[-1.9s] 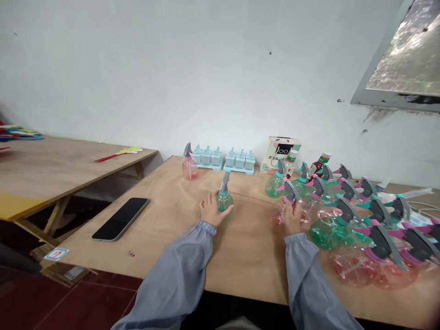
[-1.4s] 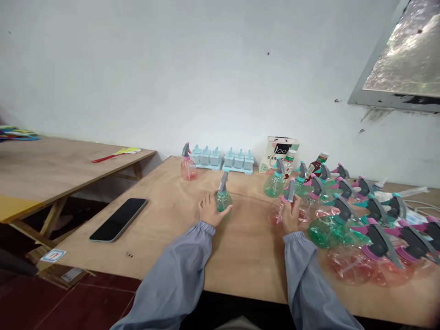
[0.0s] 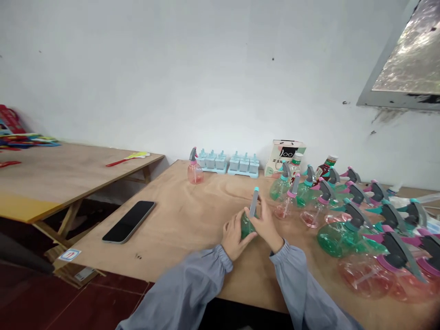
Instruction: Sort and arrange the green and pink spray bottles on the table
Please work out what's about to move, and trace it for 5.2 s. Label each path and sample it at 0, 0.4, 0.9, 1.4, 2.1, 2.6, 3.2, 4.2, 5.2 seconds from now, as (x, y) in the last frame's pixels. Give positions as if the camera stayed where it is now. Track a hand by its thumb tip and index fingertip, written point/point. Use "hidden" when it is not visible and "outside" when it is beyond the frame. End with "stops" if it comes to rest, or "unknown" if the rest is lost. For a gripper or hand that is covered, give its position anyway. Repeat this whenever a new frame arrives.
pink spray bottle: (195, 171) (193, 165) (209, 193) (221, 210) (221, 211) (221, 209) (221, 211) (233, 214) (240, 230)
green spray bottle: (250, 220) (253, 226) (255, 230) (255, 242) (256, 242) (257, 236) (307, 229) (303, 226) (302, 227)
left hand: (250, 233)/(245, 212) (204, 169)/(198, 160) (216, 189)/(217, 183) (226, 210)/(230, 200) (226, 210)/(230, 200) (227, 209)/(229, 201) (226, 210)/(230, 201) (243, 210)/(233, 188) (241, 211)/(241, 204)
right hand: (244, 208)/(253, 193) (251, 209)/(252, 196) (264, 203)/(256, 194) (263, 207)/(260, 208) (263, 206)/(262, 209) (269, 205)/(265, 213) (307, 207)/(311, 208) (303, 212)/(309, 210) (302, 218)/(306, 214)

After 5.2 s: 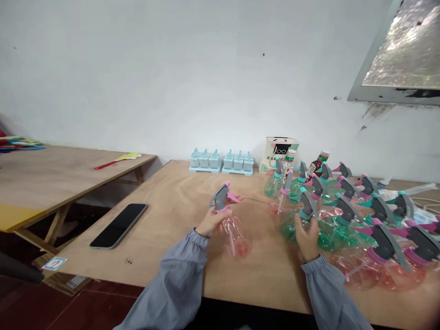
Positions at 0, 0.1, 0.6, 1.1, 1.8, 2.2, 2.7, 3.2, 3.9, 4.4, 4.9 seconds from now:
pink spray bottle: (232, 229) (231, 231) (230, 234) (231, 230) (193, 209) (190, 208) (187, 189) (184, 169) stops
green spray bottle: (296, 223) (296, 223) (296, 223) (295, 222) (276, 225) (276, 224) (254, 218) (248, 216) (227, 206) (232, 215) (237, 222)
left hand: (233, 210)/(235, 203) (233, 208)/(235, 202) (229, 209)/(230, 205) (228, 205)/(228, 203) (198, 198)/(192, 182) (195, 209)/(183, 204) unknown
right hand: (296, 214)/(300, 210) (296, 214)/(301, 209) (295, 214)/(301, 208) (295, 214)/(300, 209) (279, 223)/(279, 216) (274, 226)/(280, 215) (245, 233)/(261, 211) (243, 231)/(256, 211) (272, 213)/(281, 204) (275, 204)/(291, 195) (264, 209)/(279, 200)

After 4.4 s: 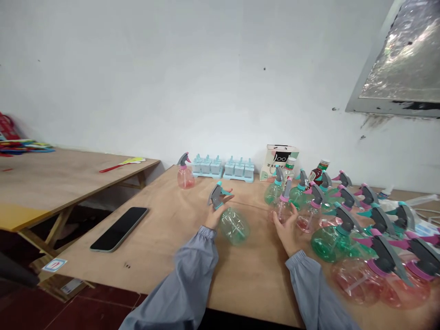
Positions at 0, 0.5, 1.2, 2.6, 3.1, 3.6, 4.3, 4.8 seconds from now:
green spray bottle: (232, 221) (236, 229) (235, 232) (238, 233) (216, 221) (175, 211) (173, 188) (174, 188)
pink spray bottle: (283, 207) (273, 213) (264, 212) (264, 212) (264, 214) (264, 215) (259, 217) (249, 221)
left hand: (230, 203)/(228, 192) (236, 206)/(236, 197) (231, 202)/(239, 201) (237, 208)/(238, 206) (218, 199)/(217, 193) (180, 199)/(174, 192) (181, 187)/(168, 183) (215, 213)/(210, 193)
right hand: (275, 212)/(291, 203) (264, 216)/(279, 207) (255, 220)/(268, 207) (255, 222)/(268, 209) (255, 222)/(269, 209) (254, 223)/(272, 209) (252, 227)/(263, 210) (241, 232)/(251, 214)

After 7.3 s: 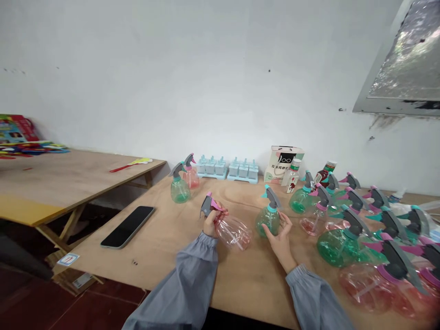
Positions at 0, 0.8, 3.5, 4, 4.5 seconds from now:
pink spray bottle: (230, 228) (169, 221) (166, 203) stops
green spray bottle: (269, 218) (269, 218) (217, 240) (220, 239) (218, 244)
pink spray bottle: (371, 283) (371, 283) hidden (266, 219) (265, 221)
left hand: (222, 210)/(221, 207) (171, 195)/(166, 189) (220, 214)/(218, 208) (222, 214)/(221, 210) (225, 216)/(224, 211)

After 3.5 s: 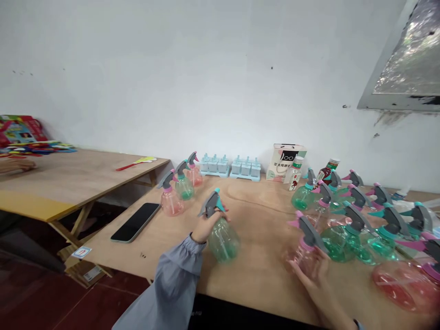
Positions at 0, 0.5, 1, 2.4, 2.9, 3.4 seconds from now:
green spray bottle: (221, 235) (224, 234) (222, 238) (155, 218) stops
pink spray bottle: hidden (269, 216) (268, 217) (268, 216) (259, 219) (242, 220)
left hand: (224, 210)/(222, 204) (226, 210)/(225, 206) (229, 212)/(228, 207) (159, 198)/(134, 190) (252, 229)/(233, 194) (250, 213)/(242, 194)

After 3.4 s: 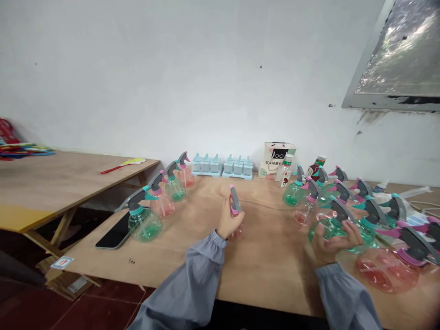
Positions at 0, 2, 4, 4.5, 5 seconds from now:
pink spray bottle: (234, 219) hidden (206, 173) stops
green spray bottle: (327, 230) (267, 208) (238, 213) (227, 216) (229, 218)
pink spray bottle: (305, 208) (305, 208) (305, 208) (307, 206) (272, 205)
right hand: (317, 223)/(340, 222) (262, 209)/(275, 202) (246, 222)/(251, 204) (297, 204)/(316, 202) (265, 211)/(282, 201)

